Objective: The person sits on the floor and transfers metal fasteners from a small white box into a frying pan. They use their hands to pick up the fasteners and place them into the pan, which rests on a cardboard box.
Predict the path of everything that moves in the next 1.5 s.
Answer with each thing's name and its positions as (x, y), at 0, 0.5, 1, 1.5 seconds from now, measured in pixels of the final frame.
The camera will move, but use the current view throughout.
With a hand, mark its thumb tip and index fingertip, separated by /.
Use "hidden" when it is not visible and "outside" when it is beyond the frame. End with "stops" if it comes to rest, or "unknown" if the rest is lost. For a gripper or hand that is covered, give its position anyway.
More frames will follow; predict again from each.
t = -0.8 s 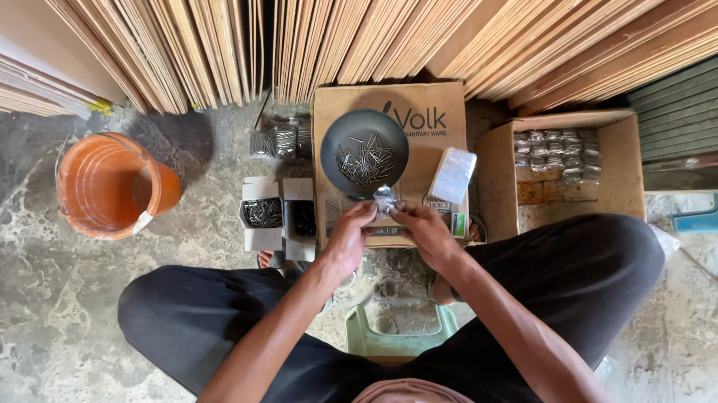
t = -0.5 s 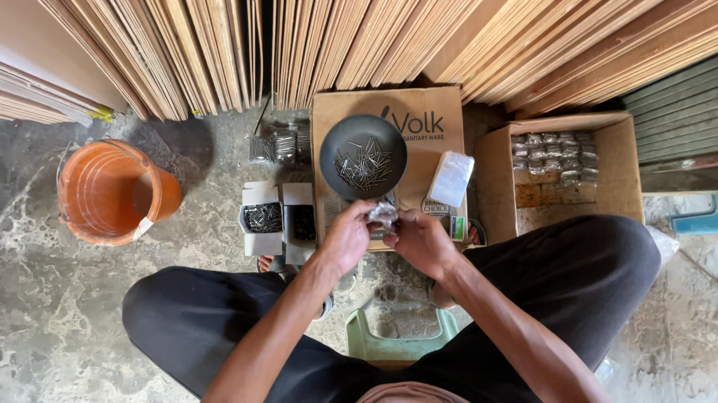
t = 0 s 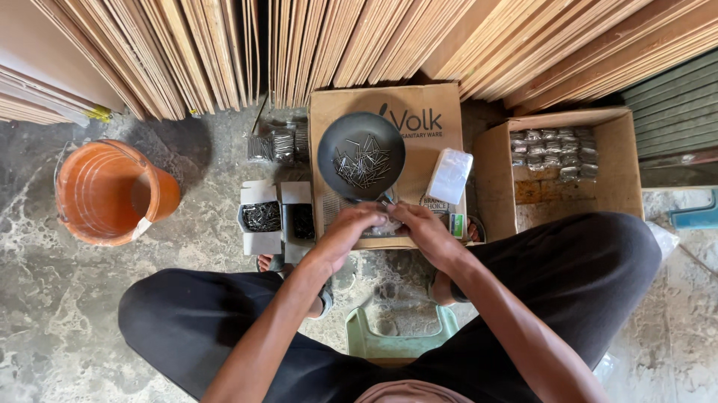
left hand: (389, 219)/(391, 224) (394, 221)/(392, 239) (384, 231)/(381, 204) (380, 220)/(376, 225)
right hand: (388, 206)/(374, 217) (399, 224)/(397, 233) (394, 226)/(399, 239) (386, 228)/(400, 222)

